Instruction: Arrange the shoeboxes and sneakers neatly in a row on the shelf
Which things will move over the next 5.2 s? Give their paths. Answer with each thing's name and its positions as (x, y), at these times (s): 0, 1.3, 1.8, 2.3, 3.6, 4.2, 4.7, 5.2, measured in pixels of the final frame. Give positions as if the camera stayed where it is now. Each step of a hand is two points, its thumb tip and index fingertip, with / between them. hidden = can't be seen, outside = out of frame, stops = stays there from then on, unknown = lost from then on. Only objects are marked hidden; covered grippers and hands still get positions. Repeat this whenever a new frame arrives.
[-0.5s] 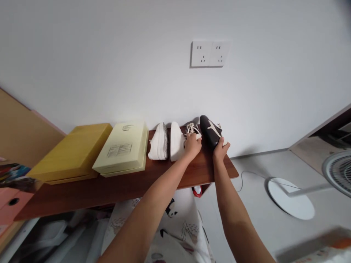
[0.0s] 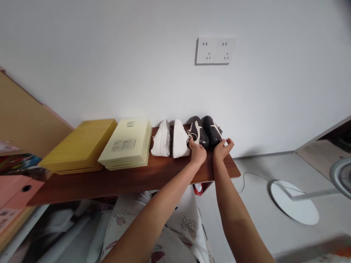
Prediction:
yellow shoebox: (81, 145) (81, 145) (79, 147) (84, 146) (70, 148) (65, 149) (71, 148) (85, 145)
black sneaker with cream laces: (213, 131) (200, 136) stops
right hand: (225, 140)/(228, 139) (89, 157)/(95, 152) (73, 153)/(88, 142) (80, 151)/(99, 141) (80, 159)/(89, 153) (35, 156)/(68, 146) (46, 157)/(78, 140) (67, 155)/(82, 147)

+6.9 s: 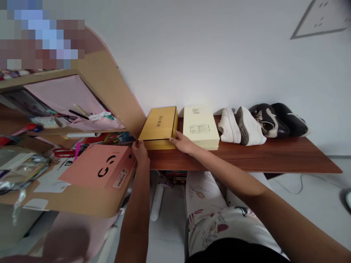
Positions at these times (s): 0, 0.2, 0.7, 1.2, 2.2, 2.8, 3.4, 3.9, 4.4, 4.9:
left hand: (141, 139)/(138, 139) (152, 138)/(147, 136) (181, 140)/(186, 141) (178, 137)/(178, 133) (199, 132)/(189, 127) unknown
right hand: (169, 138)/(170, 132) (185, 131)/(185, 125) (212, 130)/(211, 128) (214, 135)/(207, 135) unknown

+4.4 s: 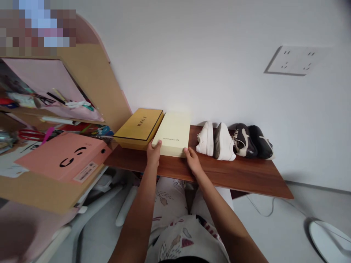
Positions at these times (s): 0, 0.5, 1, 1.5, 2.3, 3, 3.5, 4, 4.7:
white sneaker: (224, 143) (224, 143) (224, 139) (222, 137) (219, 138) (220, 141) stops
black sneaker with cream laces: (242, 141) (242, 141) (242, 141) (242, 141) (242, 141) (243, 140) (236, 137) (238, 137) (240, 139)
left hand: (160, 142)/(156, 140) (204, 160)/(199, 149) (214, 152)/(204, 144) (208, 153)/(208, 142) (208, 152)/(208, 143) (249, 155)/(244, 148) (251, 156)/(248, 148) (245, 155)/(247, 147) (247, 154)/(248, 148)
right hand: (186, 150)/(184, 149) (234, 158)/(238, 156) (223, 153)/(223, 147) (219, 154)/(221, 147) (216, 153)/(217, 145) (264, 152)/(266, 155) (259, 157)/(263, 150) (255, 158)/(258, 151) (253, 158)/(254, 150)

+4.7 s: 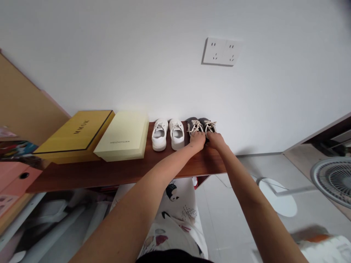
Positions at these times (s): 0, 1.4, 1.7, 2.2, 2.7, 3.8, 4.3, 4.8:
yellow shoebox: (77, 135) (77, 136) (60, 120) (79, 137) stops
cream shoebox: (123, 135) (123, 136) (114, 131) (130, 136) stops
left hand: (201, 142)/(202, 137) (53, 147)/(51, 150) (70, 146)/(52, 146) (85, 164)/(87, 162) (74, 157)/(72, 156) (166, 152)/(160, 142) (204, 139)/(201, 136) (198, 143)/(195, 136)
right hand: (207, 144)/(208, 138) (132, 145)/(136, 150) (102, 147)/(119, 141) (110, 162)/(107, 160) (127, 167)/(125, 161) (202, 145)/(209, 142) (225, 137)/(221, 139) (223, 137)/(226, 136)

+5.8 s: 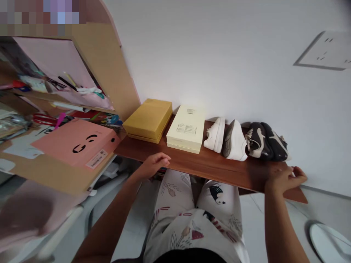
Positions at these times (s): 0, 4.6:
left hand: (170, 159)/(170, 160) (125, 125)/(125, 123)
right hand: (287, 170)/(293, 166) (151, 129)/(155, 129)

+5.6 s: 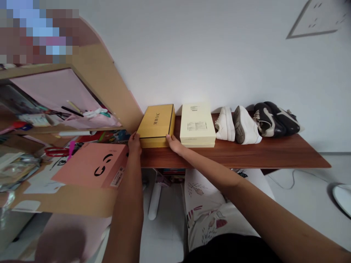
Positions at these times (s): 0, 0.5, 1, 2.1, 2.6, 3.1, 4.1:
left hand: (138, 134)/(136, 133) (162, 132)/(159, 127) (186, 147)/(187, 142) (194, 138)/(189, 124) (186, 145)/(183, 141) (184, 142)/(184, 141) (181, 133)/(180, 132)
right hand: (165, 134)/(167, 134) (199, 124)/(200, 118) (210, 131)/(207, 131) unknown

